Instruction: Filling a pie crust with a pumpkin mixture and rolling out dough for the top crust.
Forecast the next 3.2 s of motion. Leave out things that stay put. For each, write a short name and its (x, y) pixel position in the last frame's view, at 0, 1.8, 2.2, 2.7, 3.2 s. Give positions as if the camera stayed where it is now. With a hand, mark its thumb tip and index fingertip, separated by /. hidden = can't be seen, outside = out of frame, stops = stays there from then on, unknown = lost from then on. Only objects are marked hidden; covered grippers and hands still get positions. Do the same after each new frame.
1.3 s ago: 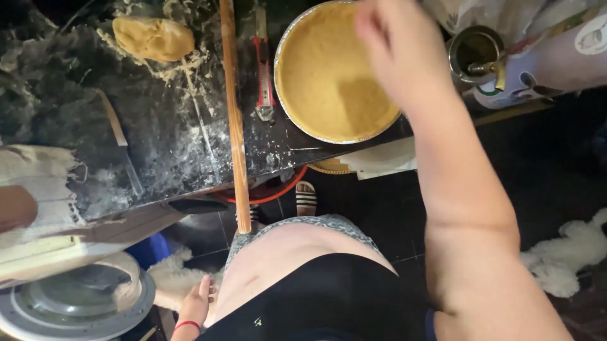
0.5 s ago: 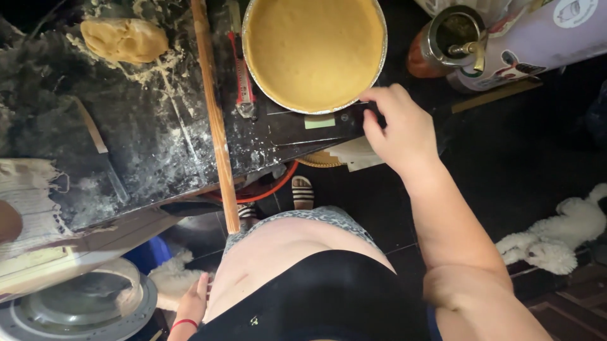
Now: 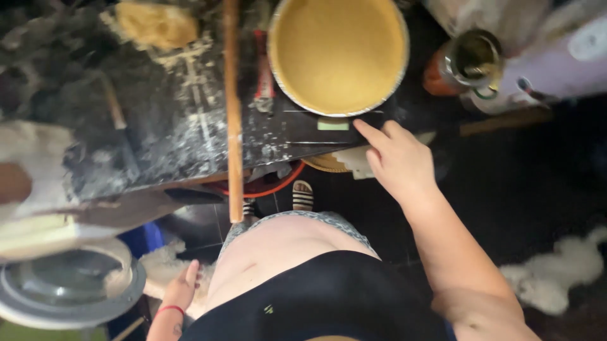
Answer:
clear plastic tub of pumpkin filling: (11, 183) (168, 28) (208, 4) (166, 19) (233, 53)
blue-handled spoon: hidden (215, 68) (259, 28) (221, 52) (275, 93)
left hand: (196, 261)/(202, 271) (186, 67)/(113, 4) (248, 58)/outside (235, 75)/(196, 22) (255, 107)/(172, 5)
right hand: (375, 150)/(360, 122) (256, 115)/(271, 92) (369, 152)/(360, 115) (369, 154)/(360, 123) (468, 145)/(466, 151)

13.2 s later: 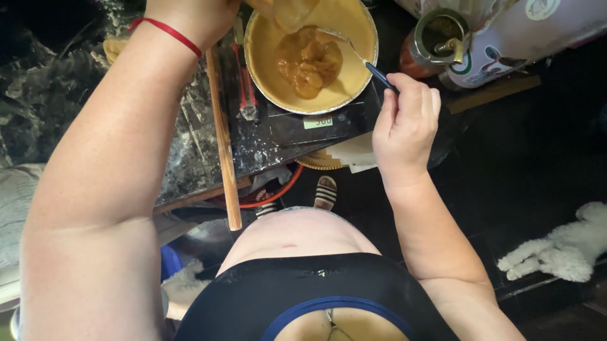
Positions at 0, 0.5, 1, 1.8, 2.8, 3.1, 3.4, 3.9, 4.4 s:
clear plastic tub of pumpkin filling: hidden hidden hidden (197, 33) (248, 36) (253, 21) (253, 24) (230, 19) (251, 43)
blue-handled spoon: (363, 61) (363, 64) (346, 60) (345, 48) (309, 41) (333, 13) (321, 27) (339, 48) (327, 33)
right hand: (393, 87)/(389, 79) (395, 90)/(391, 80) (375, 89)/(369, 68) (385, 70)/(373, 63) (364, 77)/(357, 52) (385, 54)/(376, 32) (374, 61)/(363, 39) (393, 93)/(385, 72) (394, 35)/(376, 31)

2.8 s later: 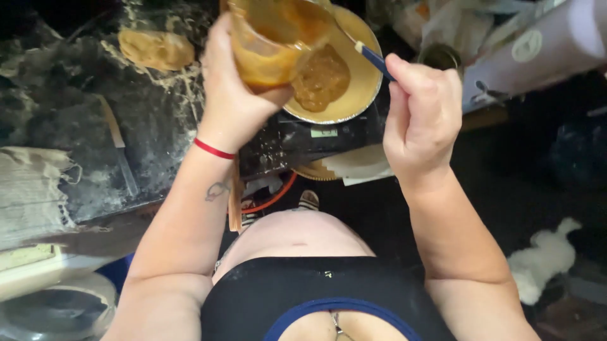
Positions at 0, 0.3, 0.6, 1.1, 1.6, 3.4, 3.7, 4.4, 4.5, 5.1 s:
foil pie pan lined with crust: (327, 66) (327, 66) (327, 66) (327, 66) (327, 66) (327, 66) (327, 66) (322, 50) (323, 50) (311, 70)
clear plastic tub of pumpkin filling: (275, 40) (283, 27) (285, 29) (269, 21) (288, 44) hidden (31, 170) stops
blue-handled spoon: (358, 45) (376, 25) (367, 35) (387, 53) (374, 40) (394, 74) (341, 88) (357, 86) (365, 80) (340, 59)
left hand: (288, 82)/(240, 9) (287, 87)/(240, 14) (286, 92)/(242, 21) (268, 86)/(217, 18) (265, 100)/(230, 30) (56, 153)/(60, 154) (152, 150)/(129, 138) (269, 79)/(268, 75) (270, 83)/(269, 79) (266, 118)/(266, 114)
right hand: (404, 82)/(401, 60) (419, 65)/(410, 46) (411, 69)/(405, 50) (433, 96)/(427, 78) (436, 48)/(420, 43) (419, 96)/(416, 81) (377, 103)/(360, 90) (384, 97)/(374, 85) (396, 92)/(384, 81) (367, 72)/(357, 61)

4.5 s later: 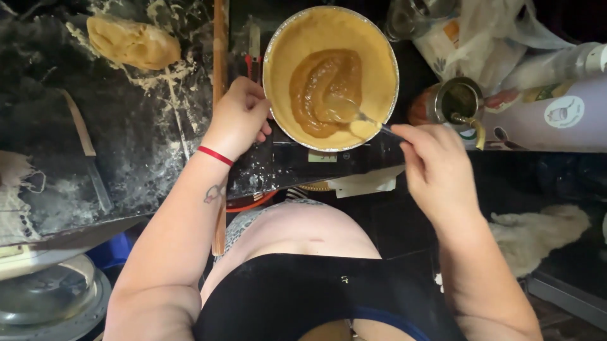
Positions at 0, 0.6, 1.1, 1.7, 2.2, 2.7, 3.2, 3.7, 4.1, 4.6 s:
foil pie pan lined with crust: (330, 79) (314, 99) (316, 98) (317, 96) (314, 96) (314, 98) (321, 93) (312, 82) stops
blue-handled spoon: (373, 122) (348, 91) (361, 114) (327, 108) (333, 136) (327, 96) (356, 70) (366, 94) (363, 99) (375, 97)
left hand: (266, 103)/(265, 96) (259, 143)/(259, 136) (254, 137)/(252, 104) (254, 130)/(252, 100) (248, 127)/(252, 95) (247, 118)/(250, 98) (251, 94)/(259, 91) (236, 57)/(251, 56) (221, 59)/(230, 51) (232, 90)/(237, 78)
right hand: (404, 141)/(393, 128) (376, 111)/(366, 98) (389, 130)/(378, 117) (350, 119)/(344, 110) (363, 143)/(351, 133) (355, 116)/(346, 103) (380, 89)/(374, 74) (392, 115)/(385, 100) (389, 122)/(384, 106) (405, 117)/(397, 105)

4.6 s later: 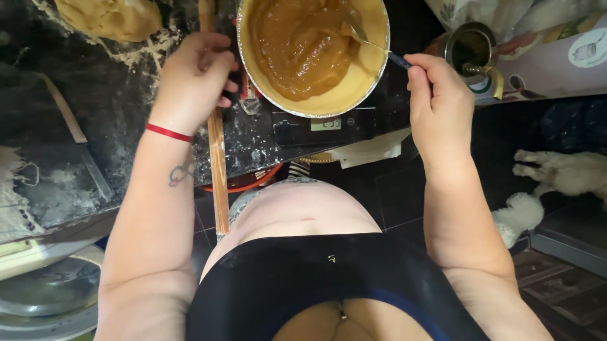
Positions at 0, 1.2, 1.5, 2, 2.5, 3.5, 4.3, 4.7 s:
foil pie pan lined with crust: (313, 43) (310, 44) (309, 44) (310, 42) (310, 42) (317, 61) (313, 69) (312, 70)
blue-handled spoon: (383, 51) (374, 79) (367, 95) (334, 60) (335, 75) (356, 49) (346, 70) (353, 81)
left hand: (226, 57)/(229, 44) (240, 64)/(243, 41) (237, 63)/(243, 40) (240, 67)/(244, 41) (243, 72)/(247, 51) (246, 50)/(254, 48) (254, 118)/(256, 115) (229, 82)/(239, 74)
right hand: (418, 71)/(407, 59) (415, 87)/(398, 76) (401, 101)/(388, 92) (370, 64)/(354, 55) (371, 69)/(352, 66) (388, 66)/(378, 51) (371, 79)/(364, 68) (382, 91)/(375, 78)

